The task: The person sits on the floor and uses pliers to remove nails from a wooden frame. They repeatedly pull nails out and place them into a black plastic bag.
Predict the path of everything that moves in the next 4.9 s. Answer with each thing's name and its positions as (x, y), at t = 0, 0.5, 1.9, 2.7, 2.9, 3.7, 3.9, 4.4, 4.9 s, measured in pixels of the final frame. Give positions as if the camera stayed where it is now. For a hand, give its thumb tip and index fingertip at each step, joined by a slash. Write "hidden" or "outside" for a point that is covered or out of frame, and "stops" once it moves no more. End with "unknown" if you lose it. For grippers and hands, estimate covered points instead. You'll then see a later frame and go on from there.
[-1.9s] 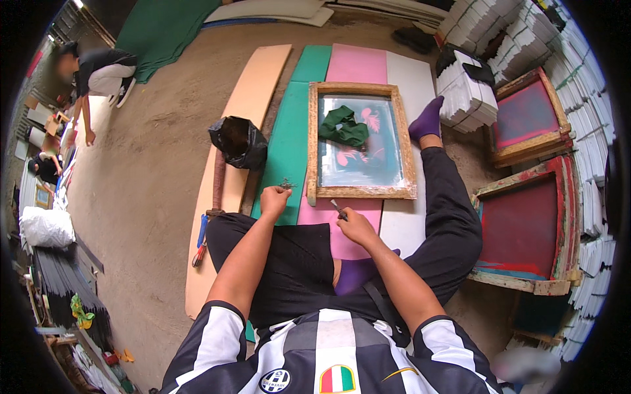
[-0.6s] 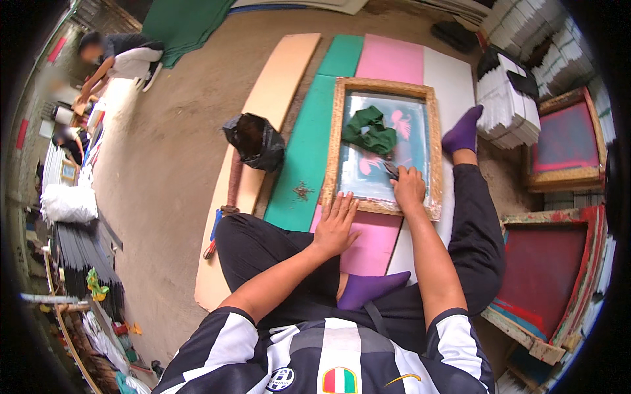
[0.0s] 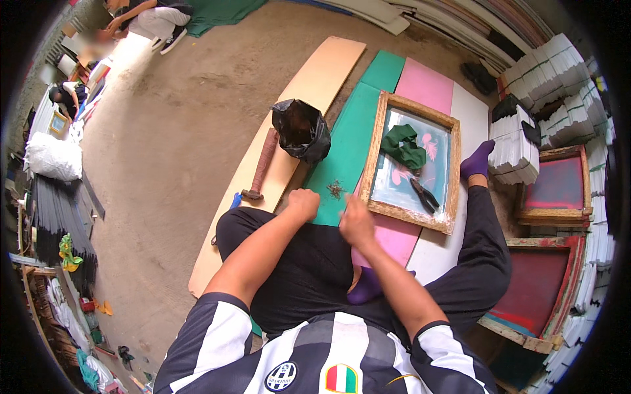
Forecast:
black plastic bag: (301, 130) (301, 130) (303, 134) (301, 134) (301, 136) (304, 135) (307, 139) (313, 146) (316, 152)
bunch of small nails: (335, 189) (335, 189) (335, 189) (334, 186) (331, 186) (330, 192) (330, 194) (336, 194) (321, 176)
left hand: (308, 208)/(309, 205) (314, 211)/(315, 188) (321, 203)/(313, 189) (322, 196)/(311, 187) (318, 199)/(307, 193) (292, 148)/(288, 153) (297, 161)/(293, 164) (298, 163)/(291, 162) (298, 171)/(295, 165)
right hand: (342, 215)/(350, 196) (327, 209)/(349, 186) (332, 218)/(332, 206) (327, 195)/(342, 179) (330, 192)/(340, 179) (331, 195)/(331, 190) (334, 197)/(332, 192) (334, 191)/(336, 190) (320, 174)/(321, 175)

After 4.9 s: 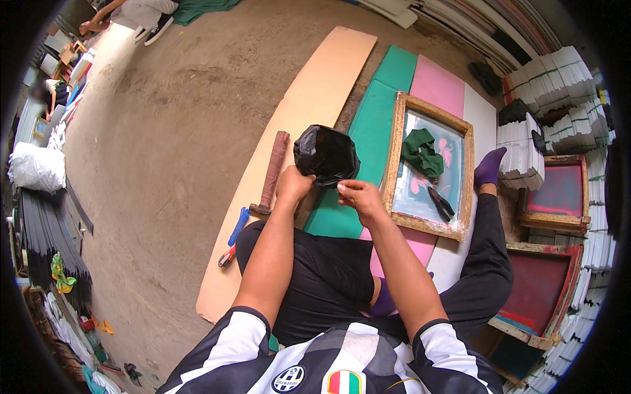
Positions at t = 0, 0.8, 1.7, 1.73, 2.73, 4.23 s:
bunch of small nails: (341, 189) (320, 147) (346, 200) stops
left hand: (308, 178)/(303, 171) (312, 177)/(307, 164) (314, 167)/(308, 177) stops
right hand: (338, 185)/(337, 185) (318, 149)/(322, 146) (349, 205)/(353, 187) (347, 207)/(351, 189) stops

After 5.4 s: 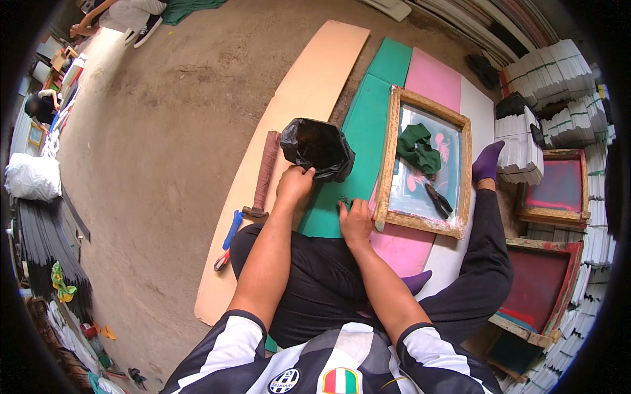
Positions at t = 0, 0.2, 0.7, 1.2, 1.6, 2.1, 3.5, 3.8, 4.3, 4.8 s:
bunch of small nails: (345, 202) (345, 200) (342, 199) (342, 199) (343, 198) (327, 146) hidden (345, 204) (342, 203) (341, 200)
right hand: (342, 204)/(353, 203) (340, 200)/(350, 200) (340, 201)/(346, 194) (342, 202)/(343, 198) (344, 196)/(348, 196) (326, 147)/(329, 149) (338, 208)/(345, 191) (342, 211)/(345, 197) (343, 205)/(342, 199) (341, 201)/(344, 198)

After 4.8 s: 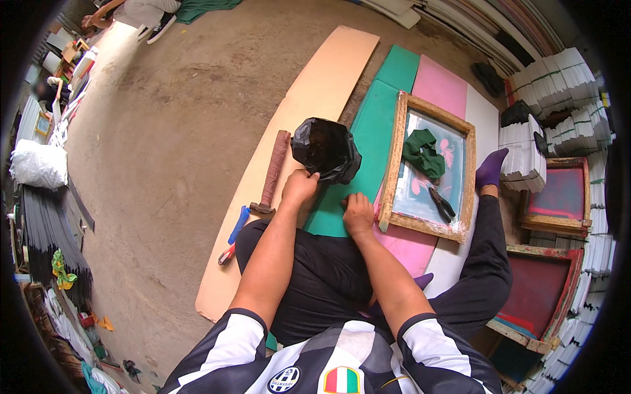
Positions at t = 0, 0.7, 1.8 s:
black plastic bag: (325, 150) (324, 146) (311, 145)
bunch of small nails: (346, 201) (326, 151) hidden
left hand: (317, 174)/(310, 180) (320, 174)/(312, 179) (366, 212)/(348, 204)
right hand: (346, 202)/(350, 200) (328, 152)/(329, 153) (426, 206)/(439, 195)

